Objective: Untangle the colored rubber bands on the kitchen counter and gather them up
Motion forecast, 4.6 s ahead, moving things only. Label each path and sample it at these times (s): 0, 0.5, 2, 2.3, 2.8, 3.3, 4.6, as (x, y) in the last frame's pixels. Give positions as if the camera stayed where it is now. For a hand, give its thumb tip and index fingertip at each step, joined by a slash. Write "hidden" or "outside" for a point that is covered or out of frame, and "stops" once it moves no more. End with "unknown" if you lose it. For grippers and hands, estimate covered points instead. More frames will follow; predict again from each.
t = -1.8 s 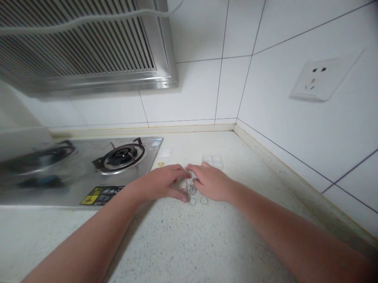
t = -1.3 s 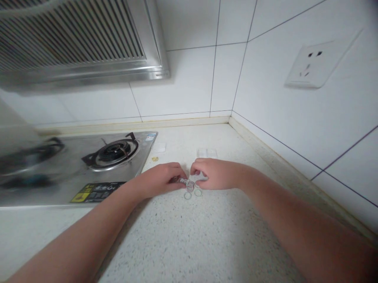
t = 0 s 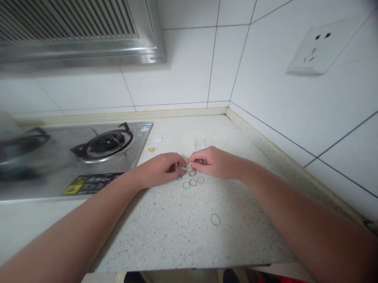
bunch of colored rubber bands: (188, 169) (189, 174) (188, 176) stops
small clump of yellow rubber bands: (151, 149) (151, 149) (151, 149) (151, 149) hidden hidden (189, 174)
left hand: (184, 172)/(185, 170) (185, 177)/(188, 171) (184, 167)/(187, 166) (185, 173)/(187, 170) (154, 147)/(157, 145) (154, 152)/(155, 152) (188, 169)/(195, 168)

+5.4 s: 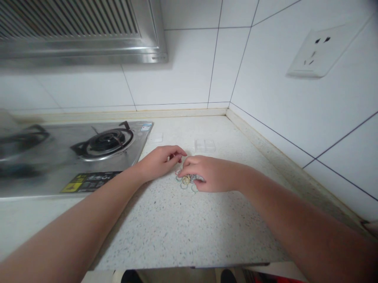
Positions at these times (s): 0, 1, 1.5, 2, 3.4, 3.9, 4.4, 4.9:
bunch of colored rubber bands: (189, 179) (187, 176) (190, 183) (191, 174) (191, 182) (194, 183) (191, 188) (189, 188)
right hand: (197, 183)/(179, 179) (194, 180)/(176, 173) (193, 184)/(187, 188) (190, 177)/(187, 180) (195, 184)/(190, 188) (202, 176)/(191, 180) (204, 188)/(181, 185) (193, 182)/(187, 184)

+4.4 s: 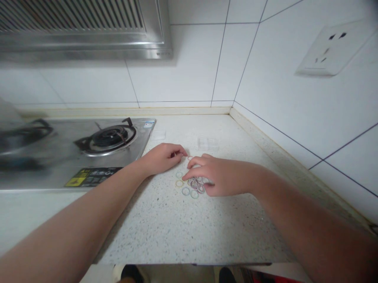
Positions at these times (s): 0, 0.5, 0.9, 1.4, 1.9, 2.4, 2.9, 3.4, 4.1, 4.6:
bunch of colored rubber bands: (194, 186) (191, 186) (189, 194) (186, 192) (188, 189) (187, 199) (187, 195) stops
left hand: (182, 157)/(187, 158) (182, 157)/(187, 158) (181, 157)/(186, 158) (182, 156)/(188, 158) (182, 157)/(187, 158) (182, 156)/(187, 158) (182, 159)/(188, 160) (182, 164)/(188, 163) (167, 189)/(180, 184) (179, 197)/(186, 187)
right hand: (207, 187)/(184, 183) (196, 180)/(190, 182) (198, 187)/(190, 182) (194, 187)/(186, 190) (189, 188)/(183, 190) (189, 190)/(182, 191) (214, 190)/(194, 179) (198, 175)/(188, 170) (215, 186)/(208, 183) (198, 186)/(192, 180)

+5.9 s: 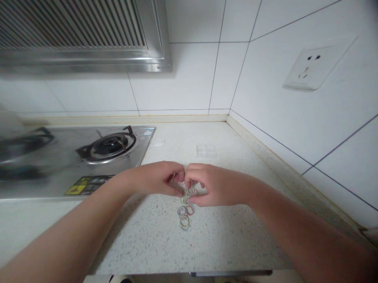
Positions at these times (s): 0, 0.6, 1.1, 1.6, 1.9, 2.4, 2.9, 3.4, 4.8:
bunch of colored rubber bands: (187, 201) (182, 201) hidden hidden hidden hidden (151, 156) stops
left hand: (182, 196)/(182, 186) (169, 213)/(183, 180) (202, 255)/(209, 185) (192, 175)/(199, 170) (177, 160)/(183, 155) (176, 162)/(172, 148) (182, 167)/(176, 151) (194, 177)/(194, 161) (148, 144)/(148, 144)
right hand: (192, 202)/(190, 192) (182, 220)/(174, 199) (197, 166)/(194, 164) (199, 165)/(198, 168) (201, 163)/(200, 166) (202, 161)/(202, 164) (206, 154)/(202, 152) (209, 156)/(208, 152) (205, 156)/(202, 156)

